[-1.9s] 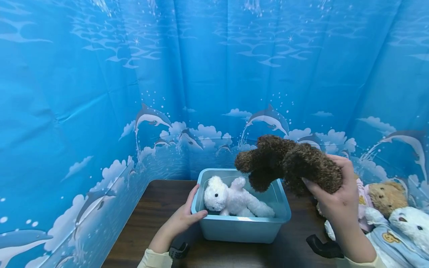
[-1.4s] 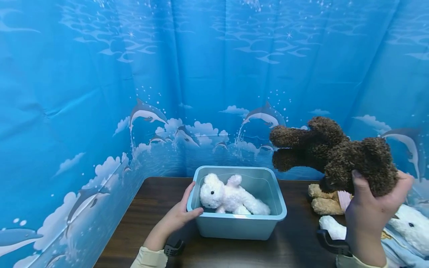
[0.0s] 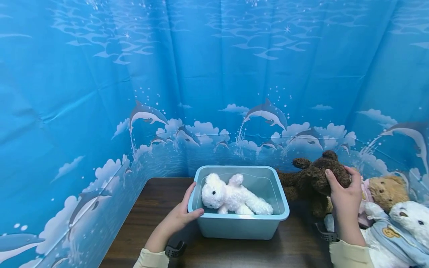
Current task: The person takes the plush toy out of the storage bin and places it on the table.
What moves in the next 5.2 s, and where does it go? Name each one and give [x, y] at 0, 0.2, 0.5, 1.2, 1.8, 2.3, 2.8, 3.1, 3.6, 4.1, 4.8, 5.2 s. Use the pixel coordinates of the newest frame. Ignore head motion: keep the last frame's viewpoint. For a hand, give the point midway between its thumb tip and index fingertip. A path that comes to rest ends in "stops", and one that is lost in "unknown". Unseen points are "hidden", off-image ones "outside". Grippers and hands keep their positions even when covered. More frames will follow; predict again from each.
dark brown teddy bear: [316, 181] [309, 186] [306, 189] [306, 189] [308, 189] [307, 189] [308, 190] [307, 189] [312, 191] stops
right hand: [333, 168] [326, 172] [323, 174] [318, 178] [325, 177] [318, 180] [321, 183] [321, 182] [332, 179] [319, 176] [242, 163] [215, 166]

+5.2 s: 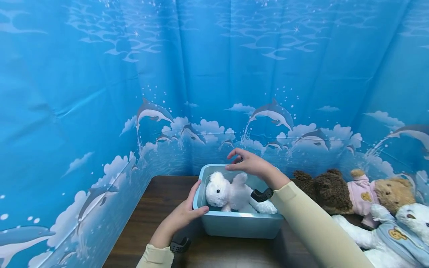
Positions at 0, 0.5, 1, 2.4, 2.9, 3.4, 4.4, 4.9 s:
white plush lamb: [237, 195] [237, 195] [230, 200] [232, 195] [232, 176] [248, 169] [323, 180] [356, 196]
right hand: [222, 164] [209, 177] [207, 195] [217, 184] [229, 162] [258, 159] [360, 170] [405, 190]

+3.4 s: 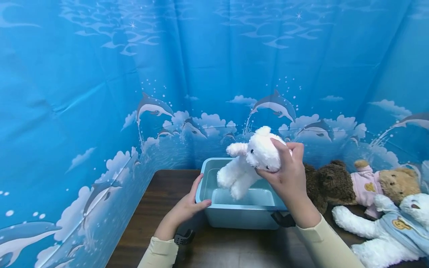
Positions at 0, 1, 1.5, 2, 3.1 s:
white plush lamb: [249, 162] [327, 172] [360, 189] [365, 210] hidden
right hand: [259, 153] [363, 162] [410, 182] [405, 201] unknown

